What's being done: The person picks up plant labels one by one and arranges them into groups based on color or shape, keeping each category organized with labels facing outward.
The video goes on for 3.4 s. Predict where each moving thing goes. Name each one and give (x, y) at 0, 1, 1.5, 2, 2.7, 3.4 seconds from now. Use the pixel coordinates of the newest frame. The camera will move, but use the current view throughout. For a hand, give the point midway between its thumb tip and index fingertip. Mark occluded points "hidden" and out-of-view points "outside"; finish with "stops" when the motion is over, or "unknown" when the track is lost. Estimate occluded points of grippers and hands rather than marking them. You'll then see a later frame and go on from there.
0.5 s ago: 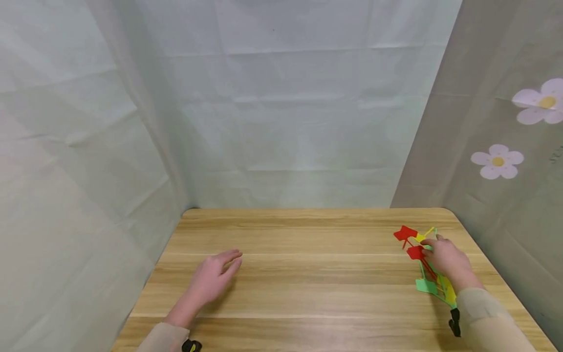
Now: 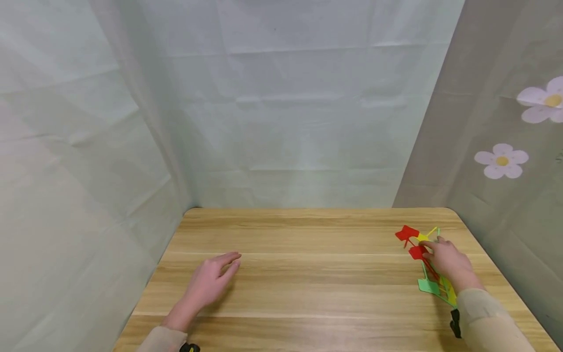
red T-shaped plant label: hidden (425, 250) hidden hidden (389, 231) (311, 235)

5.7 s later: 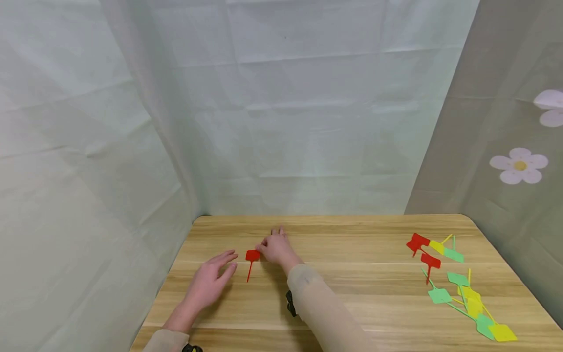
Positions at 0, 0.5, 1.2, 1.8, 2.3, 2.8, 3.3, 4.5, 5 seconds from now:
left hand: (227, 260) (229, 261) (241, 264) (243, 268) stops
right hand: (249, 250) (250, 249) (275, 252) (289, 251) (291, 254) (307, 251) (345, 245) (429, 262) (428, 263)

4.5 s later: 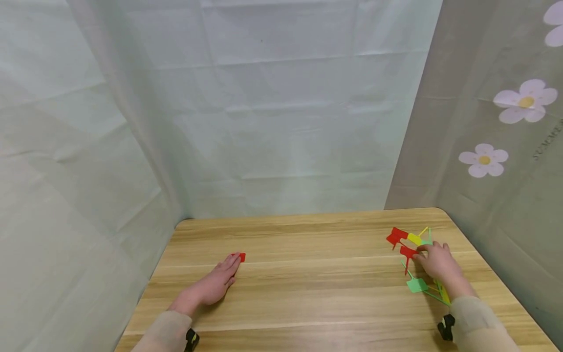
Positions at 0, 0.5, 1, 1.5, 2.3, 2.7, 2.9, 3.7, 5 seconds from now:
red T-shaped plant label: (408, 253) (409, 253) (409, 253) (409, 253) (404, 250) (398, 248) (389, 247) (355, 245) (276, 258)
right hand: (408, 254) (407, 256) (406, 255) (406, 255) (403, 252) (393, 250) (385, 249) (350, 247) (271, 258)

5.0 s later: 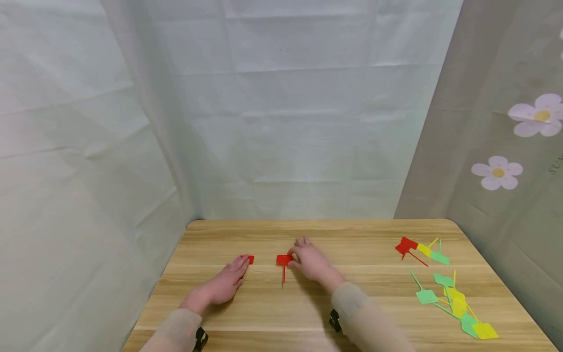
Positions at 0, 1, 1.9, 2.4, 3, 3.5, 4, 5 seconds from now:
red T-shaped plant label: (284, 261) (262, 262) stops
right hand: (279, 261) (257, 262) (256, 261) (257, 261) (257, 260) (259, 259) (272, 253) (283, 253)

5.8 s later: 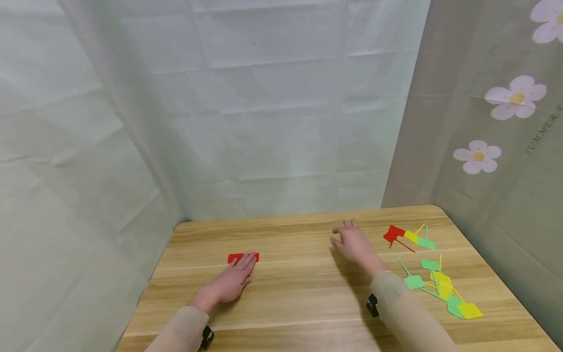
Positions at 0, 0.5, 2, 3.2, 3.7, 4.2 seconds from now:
right hand: (324, 237) (374, 234) (394, 237) (392, 230) stops

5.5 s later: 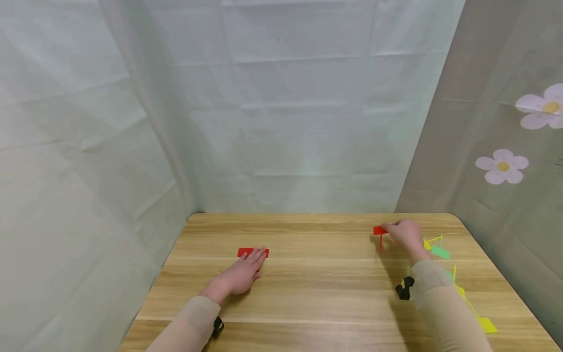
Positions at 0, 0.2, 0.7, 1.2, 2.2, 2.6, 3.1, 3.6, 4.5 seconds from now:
red T-shaped plant label: (381, 231) (366, 232) (335, 234) (314, 238) (280, 253) (276, 254) stops
right hand: (377, 231) (363, 235) (332, 236) (308, 238) (275, 252) stops

